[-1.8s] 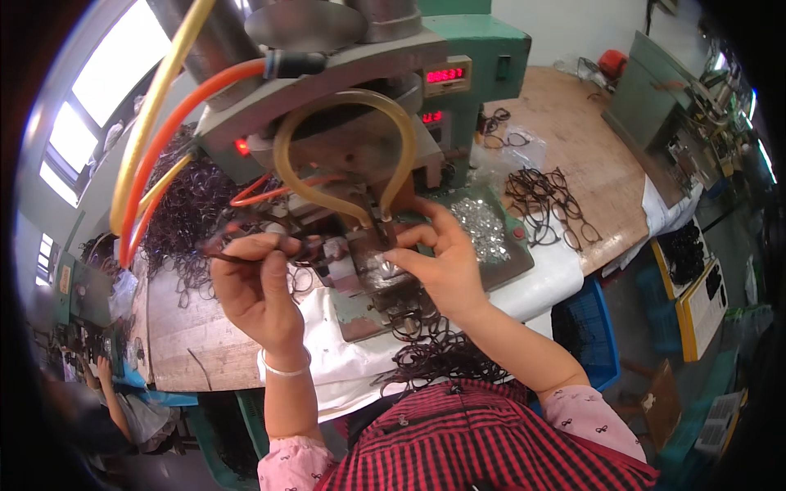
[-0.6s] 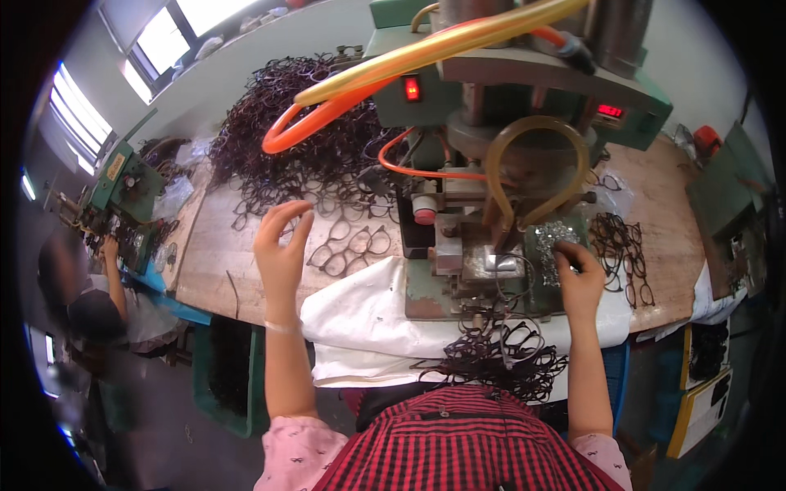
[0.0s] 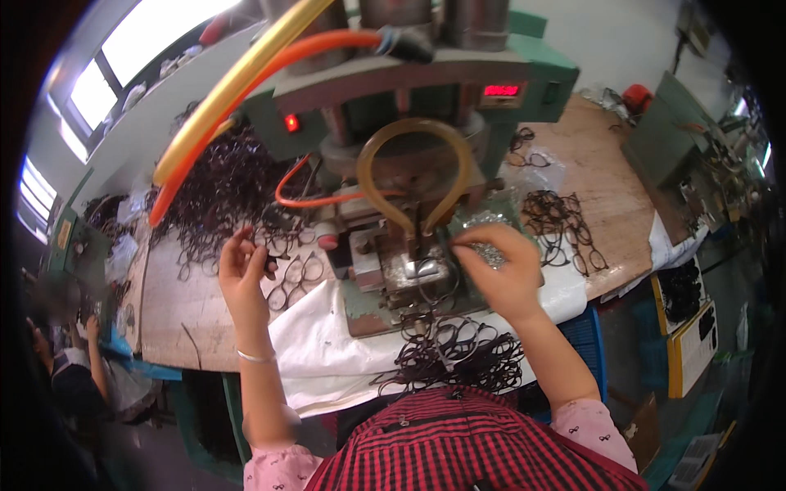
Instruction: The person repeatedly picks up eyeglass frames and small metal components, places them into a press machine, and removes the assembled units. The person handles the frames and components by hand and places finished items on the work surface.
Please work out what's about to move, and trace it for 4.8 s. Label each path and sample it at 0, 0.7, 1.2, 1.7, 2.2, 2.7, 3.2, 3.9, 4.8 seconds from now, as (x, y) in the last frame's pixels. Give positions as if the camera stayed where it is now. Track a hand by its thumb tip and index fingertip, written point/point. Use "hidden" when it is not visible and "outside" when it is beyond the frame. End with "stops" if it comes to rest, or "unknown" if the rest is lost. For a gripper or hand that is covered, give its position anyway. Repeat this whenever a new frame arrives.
dark eyeglass frame: (254, 254) (318, 294) (426, 310) (428, 303) (430, 296) (430, 296) hidden hidden hidden
dark eyeglass frame: hidden hidden hidden hidden (267, 266) (310, 282) (420, 336) (434, 299) (434, 299)
dark eyeglass frame: hidden hidden hidden hidden (306, 279) (306, 279) (306, 279) (306, 279) (269, 276)
small silver metal component: hidden hidden (498, 238) (467, 225) (509, 262) (418, 254) hidden hidden hidden
small silver metal component: hidden hidden hidden hidden hidden hidden hidden (509, 251) (478, 267)
left hand: (261, 248)/(254, 235) (309, 302)/(318, 280) (417, 301)/(430, 308) (232, 270)/(231, 261) (273, 268)/(265, 261) (272, 279)/(286, 266) (416, 322)/(439, 338) (394, 336)/(404, 328) (265, 289)/(260, 264)
right hand: (466, 252)/(464, 238) (453, 268)/(455, 241) (498, 241)/(503, 238) (470, 234)/(468, 227) (514, 268)/(516, 259) (424, 256)/(438, 216) (491, 252)/(497, 241) (509, 253)/(512, 248) (479, 271)/(483, 261)

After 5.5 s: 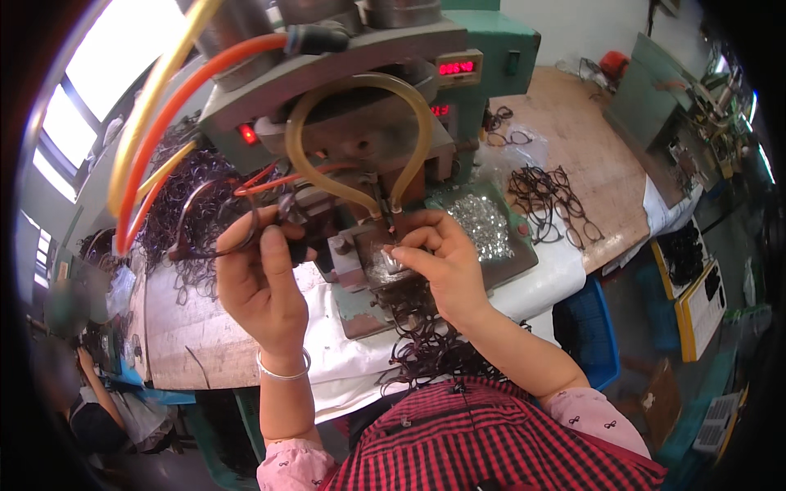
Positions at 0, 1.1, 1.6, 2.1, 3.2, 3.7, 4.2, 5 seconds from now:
dark eyeglass frame: (233, 221) (457, 284) (450, 273) hidden hidden hidden hidden hidden
dark eyeglass frame: hidden (237, 317) (260, 298) (262, 295) (251, 221) (242, 212) (238, 205) (270, 269)
small silver metal component: hidden (495, 217) (475, 213) (451, 230) (392, 243) (391, 241) (391, 240) hidden
left hand: (272, 232)/(261, 209) (428, 297)/(448, 305) (257, 291)/(255, 285) (247, 291)/(249, 293) (264, 246)/(258, 232) (260, 243)/(256, 229) (256, 239)/(253, 231) (304, 270)/(305, 263)
right hand: (397, 252)/(406, 222) (495, 221)/(494, 217) (481, 218)/(479, 208) (462, 236)/(457, 226) (403, 245)/(399, 197) (403, 242)/(410, 192) (405, 235)/(413, 193) (413, 270)/(407, 219)

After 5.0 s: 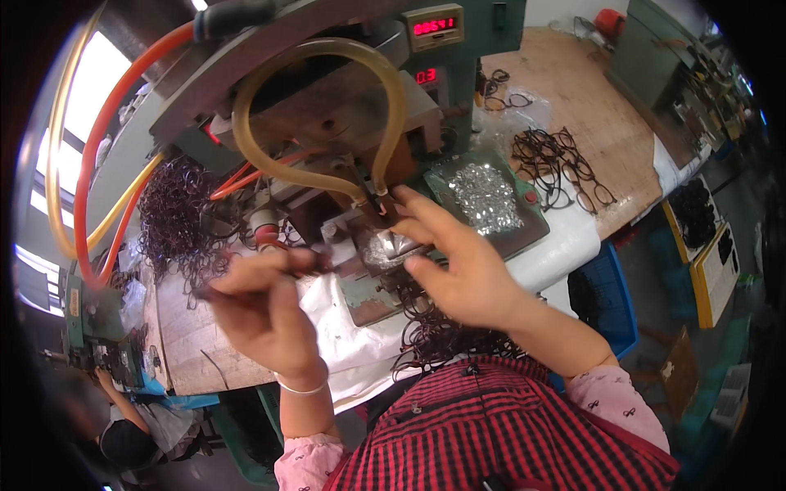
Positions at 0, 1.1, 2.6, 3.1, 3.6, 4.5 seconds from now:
dark eyeglass frame: (264, 268) (426, 264) hidden hidden hidden hidden
dark eyeglass frame: hidden (218, 274) (264, 240) (411, 286) (412, 264) (425, 272)
small silver metal component: hidden (476, 189) (389, 228) hidden hidden hidden
left hand: (289, 270)/(289, 263) (226, 268)/(215, 263) (249, 261)/(237, 248) (390, 316)/(389, 317) (431, 303)/(432, 302) (253, 276)/(245, 288)
right hand: (413, 253)/(402, 197) (477, 186)/(476, 175) (396, 234)/(403, 174) (483, 205)/(482, 187) (467, 215)/(461, 203) (488, 214)/(486, 206)

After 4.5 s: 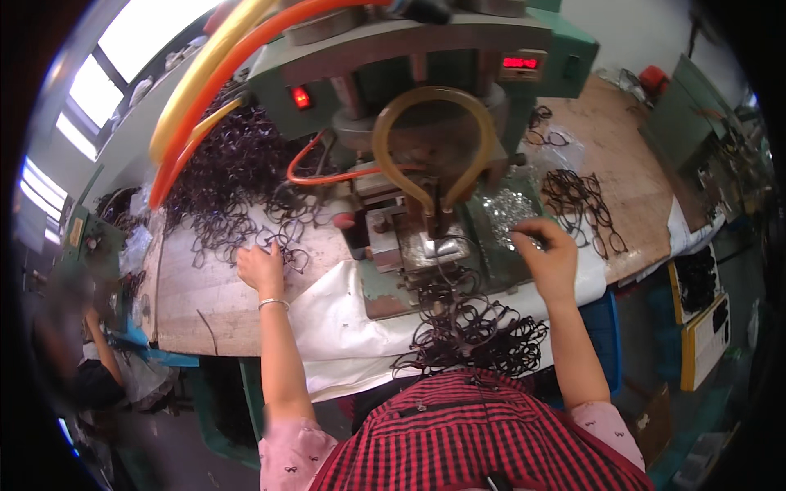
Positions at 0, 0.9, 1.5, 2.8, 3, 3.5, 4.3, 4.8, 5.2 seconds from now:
dark eyeglass frame: (280, 255) (321, 199) (322, 196) (462, 283) (456, 280) (456, 280) hidden hidden hidden
dark eyeglass frame: hidden hidden hidden (306, 251) (306, 251) (296, 255) (294, 255) (453, 267) (448, 276)
small silver metal component: (512, 231) (427, 227) (430, 232) hidden hidden hidden hidden hidden hidden
small silver metal component: hidden hidden hidden (531, 213) (523, 217) (534, 238) (431, 236) hidden hidden
left hand: (271, 246)/(259, 257) (295, 192)/(296, 196) (315, 205)/(310, 199) (454, 321)/(460, 309) (299, 255)/(296, 248) (284, 255)/(281, 255) (298, 260)/(296, 254) (445, 273)/(466, 280) (436, 307)/(448, 293)
right hand: (518, 237)/(518, 230) (435, 232)/(448, 188) (439, 233)/(453, 190) (533, 215)/(532, 207) (527, 223)/(526, 215) (538, 247)/(537, 239) (439, 246)/(445, 200) (517, 225)/(521, 219) (526, 219)/(525, 215)

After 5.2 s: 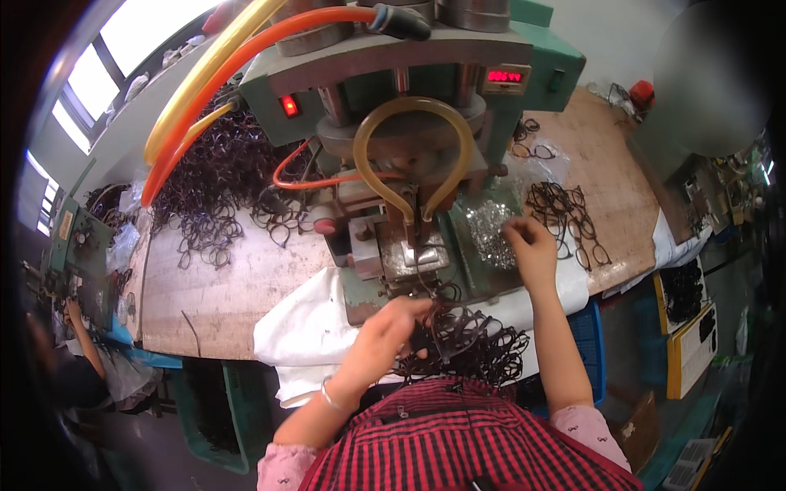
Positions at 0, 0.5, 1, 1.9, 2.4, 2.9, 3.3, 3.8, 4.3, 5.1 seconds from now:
dark eyeglass frame: (424, 334) (432, 344) (353, 337) (420, 307) (430, 283) (442, 281) hidden hidden hidden hidden
bunch of dark eyeglass frames: (476, 346) (476, 346) (476, 346) (476, 346) (476, 346) (476, 346) (476, 346) (476, 346) (476, 346) (518, 356)
small silver metal component: (505, 226) (519, 250) (430, 232) hidden hidden hidden hidden hidden hidden hidden
small silver metal component: hidden hidden hidden hidden (499, 230) (519, 236) (531, 262) (431, 237) hidden hidden
left hand: (415, 316)/(427, 301) (439, 347)/(445, 351) (378, 363)/(399, 340) (437, 329)/(428, 342) (453, 270)/(474, 291) (281, 237)/(279, 231) (278, 226)/(276, 224) (255, 242)/(257, 240) (372, 353)/(382, 340) (523, 400)/(518, 388)
right hand: (507, 230)/(507, 225) (519, 256)/(520, 249) (437, 236)/(445, 213) (491, 250)/(497, 229) (503, 236)/(508, 231) (522, 241)/(522, 233) (533, 268)/(534, 263) (439, 242)/(447, 206) (433, 267)/(436, 216) (512, 288)/(505, 277)

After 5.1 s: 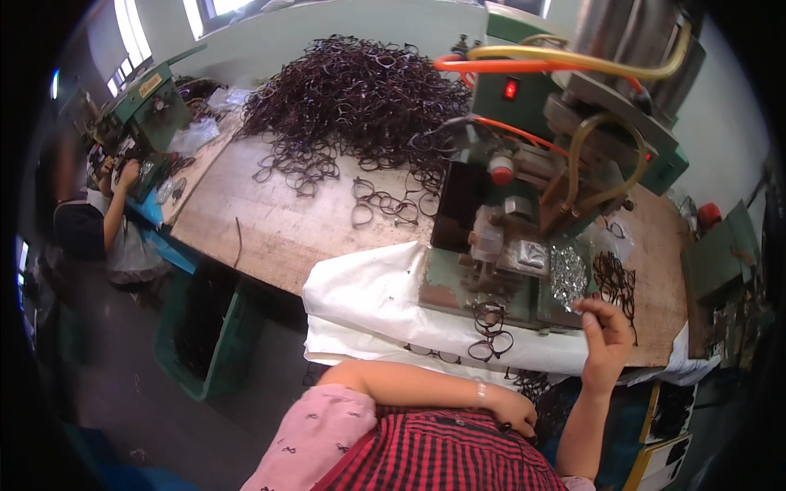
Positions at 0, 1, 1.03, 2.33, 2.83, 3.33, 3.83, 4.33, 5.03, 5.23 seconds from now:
dark eyeglass frame: hidden (337, 192) (330, 192) (576, 267) (561, 277) (561, 277) (561, 277) hidden hidden hidden
dark eyeglass frame: hidden hidden hidden hidden hidden (428, 193) (393, 214) (500, 179) (538, 295) (537, 294)
small silver metal component: hidden hidden hidden (566, 294) (580, 277) (566, 256) (539, 248) (527, 249) hidden hidden
left hand: (531, 435)/(526, 426) (348, 196)/(347, 194) (343, 193)/(341, 192) (523, 313)/(530, 316) (503, 309)/(509, 296) (428, 200)/(420, 197) (397, 197)/(396, 204) (497, 149)/(494, 149) (536, 287)/(535, 300) (536, 288)/(534, 301)
right hand: (587, 320)/(585, 308) (576, 325)/(575, 318) (572, 319)/(570, 313) (566, 299)/(571, 296) (580, 284)/(582, 278) (568, 260)/(567, 255) (553, 255)/(562, 242) (532, 256)/(552, 228) (573, 284)/(577, 281) (577, 281)/(579, 279)

